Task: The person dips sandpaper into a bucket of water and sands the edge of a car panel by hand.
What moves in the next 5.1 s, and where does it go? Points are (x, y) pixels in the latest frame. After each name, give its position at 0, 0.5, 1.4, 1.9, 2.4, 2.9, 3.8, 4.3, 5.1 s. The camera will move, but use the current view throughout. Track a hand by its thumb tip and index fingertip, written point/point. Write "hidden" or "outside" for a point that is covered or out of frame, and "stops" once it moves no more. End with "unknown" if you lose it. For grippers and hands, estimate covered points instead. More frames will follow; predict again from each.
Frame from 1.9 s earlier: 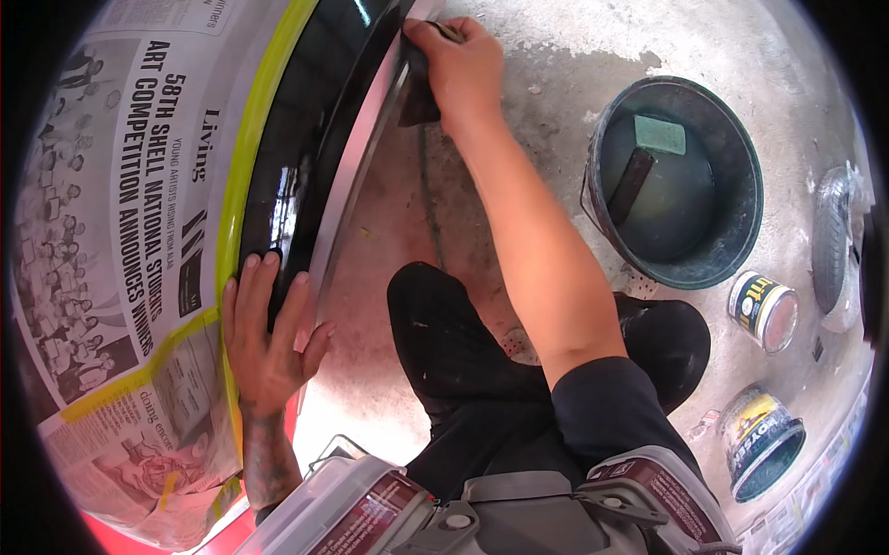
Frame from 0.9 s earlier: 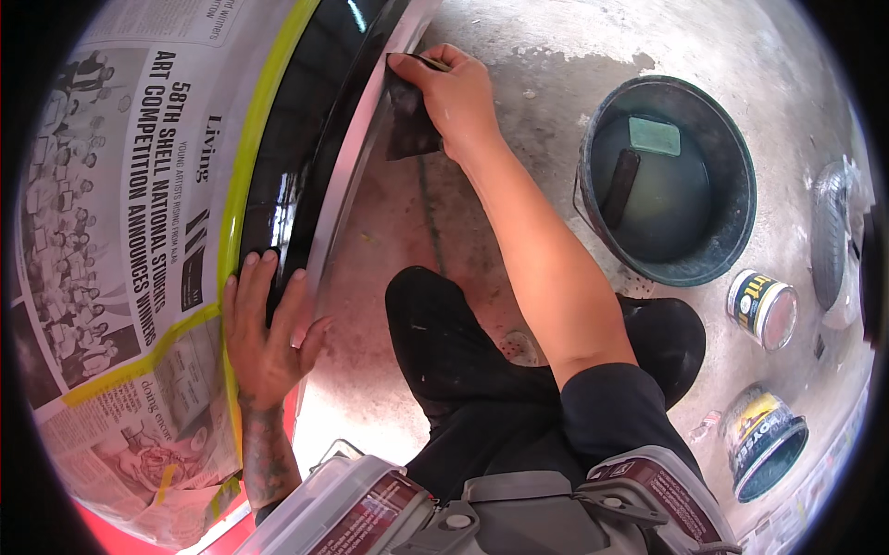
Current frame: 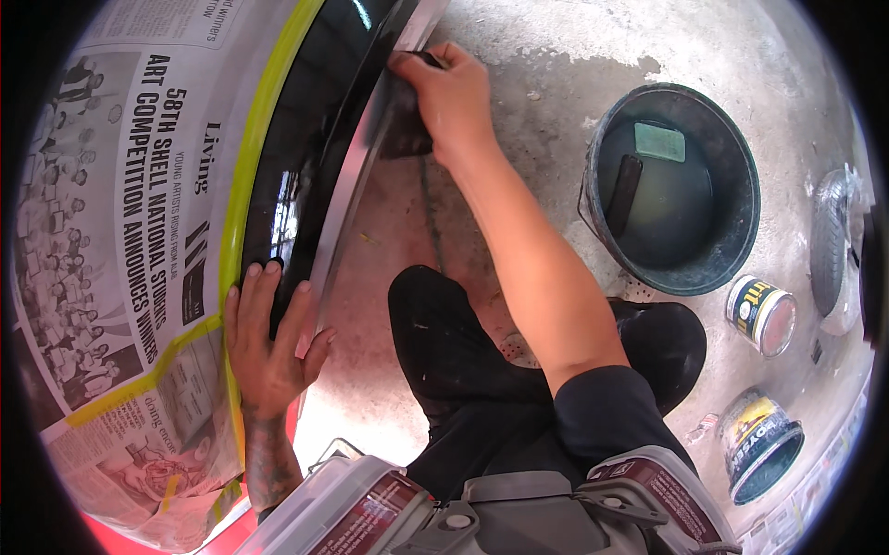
dark folded sandpaper: (404, 117) (398, 116) (680, 217) (486, 53) (452, 84) (473, 75) (464, 71) stops
right hand: (403, 46)/(412, 46) (400, 49)/(406, 47) (676, 191)/(670, 184) (501, 27)/(501, 32) (483, 86)/(419, 38) (444, 47)/(454, 43) (416, 39)/(416, 43) stops

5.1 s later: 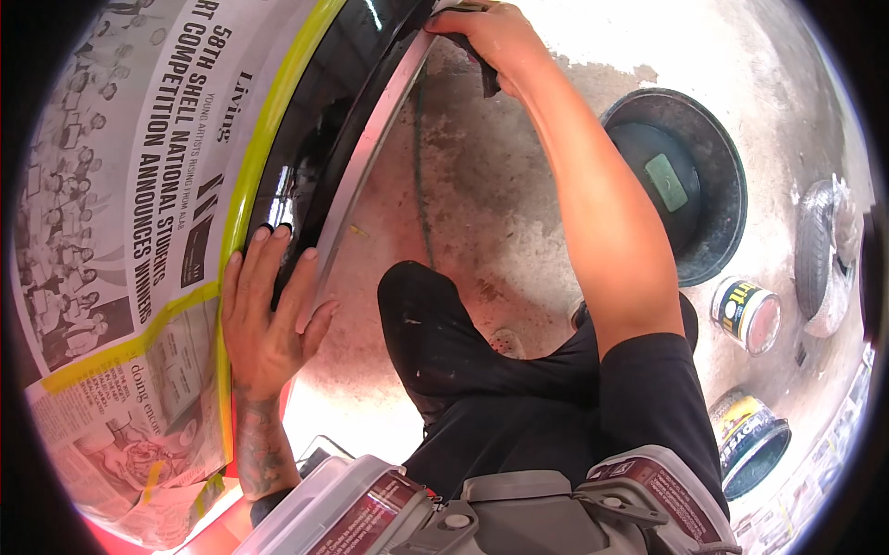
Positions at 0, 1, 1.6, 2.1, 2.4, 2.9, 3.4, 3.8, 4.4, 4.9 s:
dark folded sandpaper: (474, 55) (466, 63) (467, 70) (464, 69) (461, 77) (443, 77) (449, 83) (453, 73) (463, 59) (448, 92)
right hand: (433, 26)/(431, 33) (432, 23)/(429, 27) (433, 21)/(427, 25) (432, 20)/(433, 25) (432, 30)/(432, 30) (433, 30)/(435, 33) (426, 28)/(428, 34) (417, 38)/(413, 35) (428, 23)/(428, 21) (417, 35)/(417, 36)

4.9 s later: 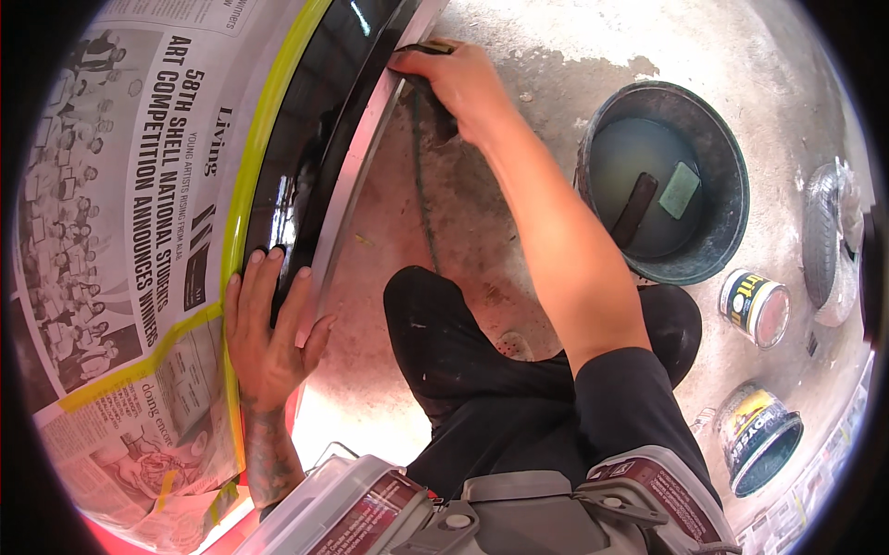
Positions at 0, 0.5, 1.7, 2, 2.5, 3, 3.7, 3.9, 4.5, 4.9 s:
dark folded sandpaper: (435, 101) (469, 80) (660, 204) (657, 122) (472, 71) (442, 103) (456, 89) (476, 85) (454, 77) (465, 59)
right hand: (399, 47)/(400, 48) (429, 32)/(435, 42) (653, 195)/(648, 185) (645, 104)/(639, 103) (496, 70)/(429, 9) (472, 99)/(412, 37) (480, 83)/(412, 43) (455, 57)/(455, 20) (401, 44)/(405, 41) (423, 16)/(434, 20)

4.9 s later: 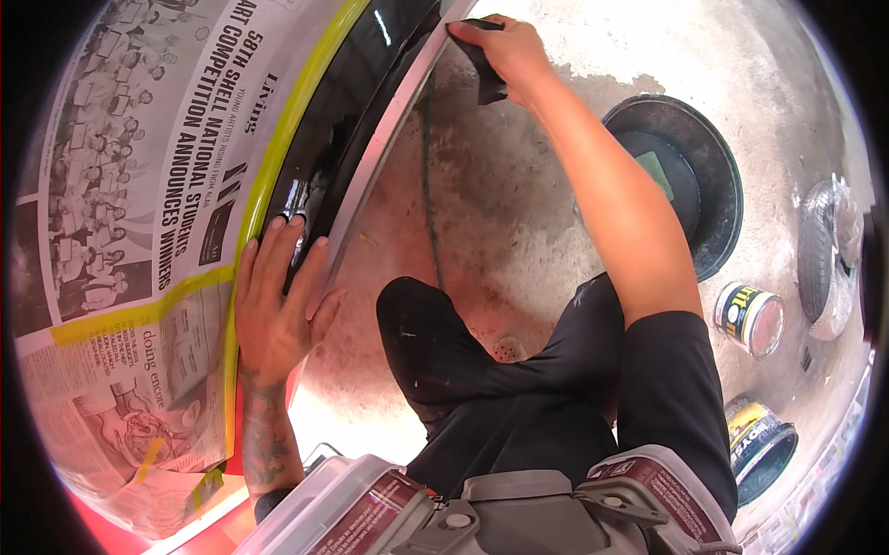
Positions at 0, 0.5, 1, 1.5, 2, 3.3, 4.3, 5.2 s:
dark folded sandpaper: (482, 65) (466, 76) (603, 117) (623, 194) (622, 202) hidden hidden hidden
yellow-backed sandpaper sheet: hidden hidden hidden hidden hidden hidden (658, 150) (651, 191)
green rectangular sponge: (654, 175) (654, 175) (654, 175) (654, 175) (650, 161) hidden (630, 183) (630, 183)
left hand: (325, 288)/(320, 238) (323, 286)/(317, 238) (322, 289)/(311, 243) (312, 293)/(286, 244) (310, 297)/(284, 249) (321, 298)/(297, 252) unknown
right hand: (448, 22)/(456, 28) (433, 40)/(435, 38) (594, 92)/(597, 96) (619, 189)/(624, 183) (636, 174)/(641, 171) (649, 250)/(648, 244) (680, 171)/(671, 161) (676, 176)/(677, 165)

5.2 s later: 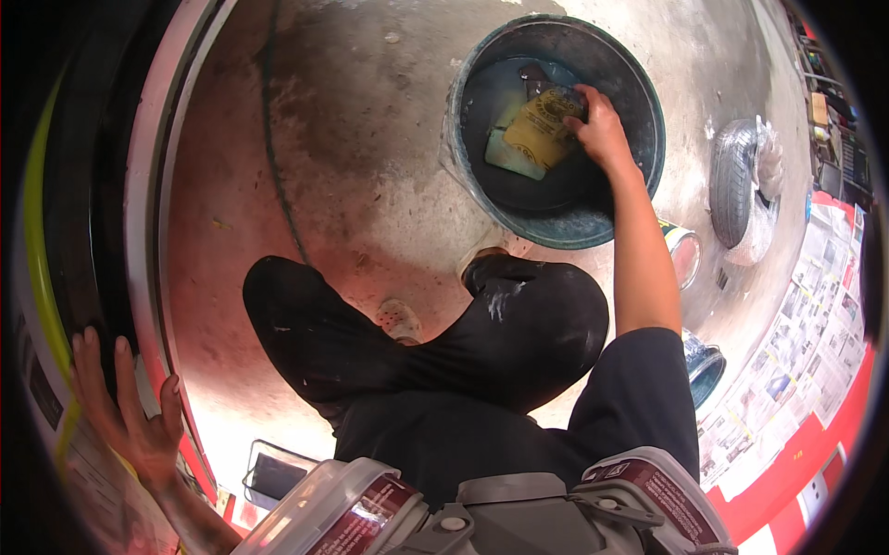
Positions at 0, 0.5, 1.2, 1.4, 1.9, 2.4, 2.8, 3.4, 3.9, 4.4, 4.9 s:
yellow-backed sandpaper sheet: (543, 128) (554, 111) (537, 133) (537, 133) (559, 126) (581, 120) (651, 136) (678, 151) (637, 113) (489, 179) (475, 52)
left hand: (161, 374)/(117, 333) (160, 374)/(116, 332) (157, 371)/(113, 326) (162, 375)/(120, 329) (158, 365)/(118, 325) (159, 363)/(119, 324) (161, 366)/(121, 322) (158, 363)/(118, 321) (442, 212)/(414, 67) (515, 59)/(510, 54) (391, 35)/(404, 26)
right hand: (573, 107)/(576, 94) (579, 84)/(571, 86) (563, 91)/(548, 74) (526, 130)/(530, 92) (472, 142)/(477, 111) (587, 134)/(593, 131) (639, 155)/(648, 137) (670, 182)/(692, 156) (657, 149)/(679, 101) (494, 120)/outside (569, 2)/outside

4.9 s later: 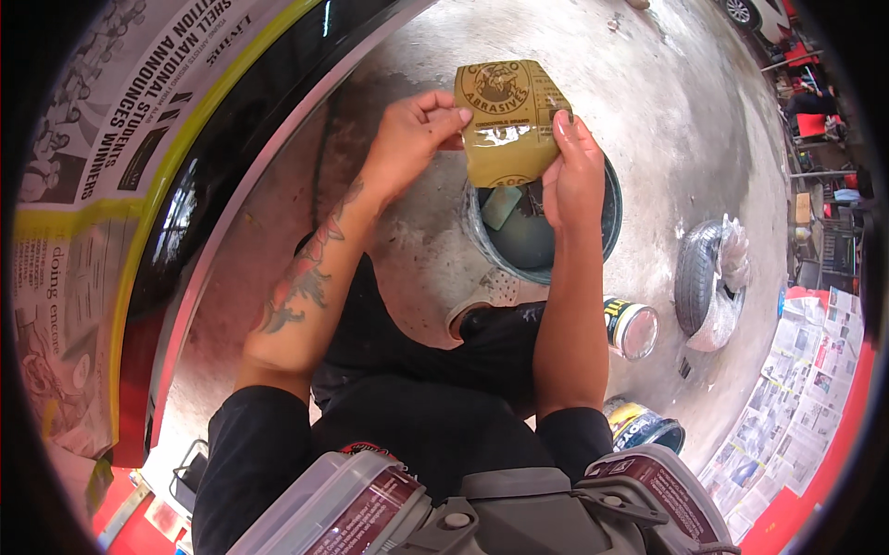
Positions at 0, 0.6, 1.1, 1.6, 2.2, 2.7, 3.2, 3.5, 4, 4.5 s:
yellow-backed sandpaper sheet: (510, 122) (484, 111) (480, 111) (479, 131) (501, 148) (506, 212) (584, 136) (554, 51) (464, 86) (420, 59)
left hand: (466, 109)/(471, 107) (430, 88)/(436, 73) (426, 88)/(432, 72) (426, 96)/(433, 82) (396, 111)/(416, 88) (252, 175)/(267, 119) (269, 186)/(275, 107) (273, 177)/(275, 98) (267, 180)/(261, 107) unknown
right hand: (556, 109)/(549, 100) (535, 122)/(532, 94) (525, 121)/(529, 87) (527, 112)/(531, 100) (511, 141)/(506, 119) (514, 201)/(517, 194) (596, 139)/(601, 135) (569, 52)/(577, 49) (448, 82)/(440, 82) (381, 63)/(407, 46)

